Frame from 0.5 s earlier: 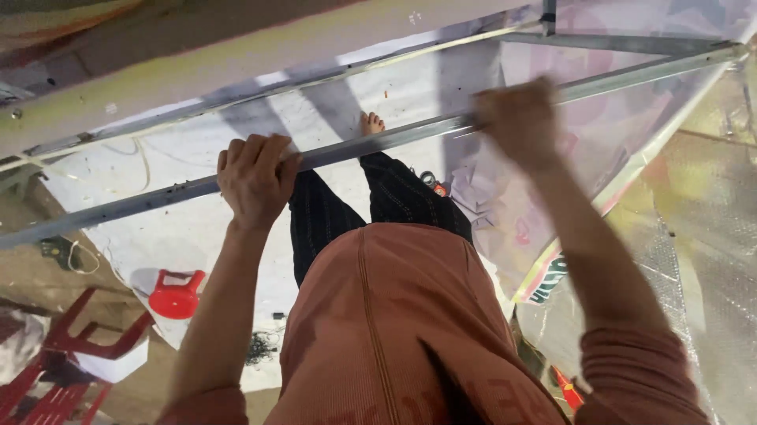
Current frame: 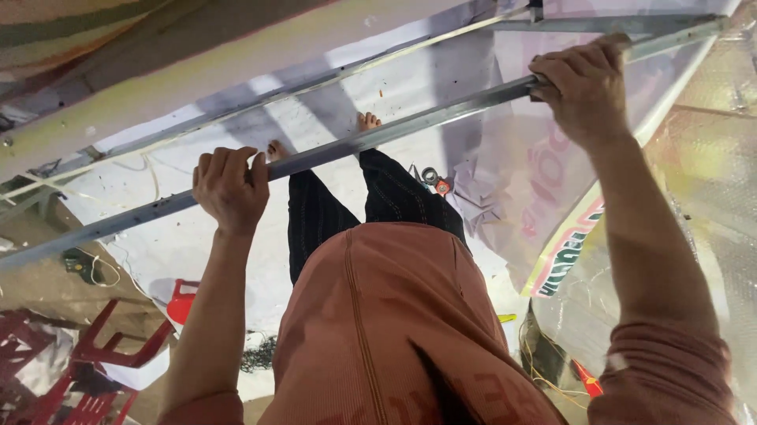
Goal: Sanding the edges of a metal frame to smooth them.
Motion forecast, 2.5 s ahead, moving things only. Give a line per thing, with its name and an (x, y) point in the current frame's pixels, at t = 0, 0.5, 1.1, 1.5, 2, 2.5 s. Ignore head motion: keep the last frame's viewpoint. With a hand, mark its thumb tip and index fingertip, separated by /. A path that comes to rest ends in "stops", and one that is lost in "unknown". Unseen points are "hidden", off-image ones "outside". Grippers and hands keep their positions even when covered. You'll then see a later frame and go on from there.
folded pale-backed sandpaper piece: (580, 59) (573, 59) (466, 98) (294, 159) (292, 149) (190, 177)
rolled brown sandpaper piece: hidden hidden (200, 263) (71, 278) (60, 284) (41, 289)
left hand: (258, 150)/(256, 156) (255, 149)/(257, 155) (149, 235)/(145, 228) (3, 262)/(29, 257) outside/(27, 249) outside/(8, 258)
right hand: (533, 83)/(536, 65) (582, 55)/(570, 60) (470, 98)/(478, 95) (287, 154)/(291, 160) (297, 153)/(286, 147) (192, 170)/(180, 166)

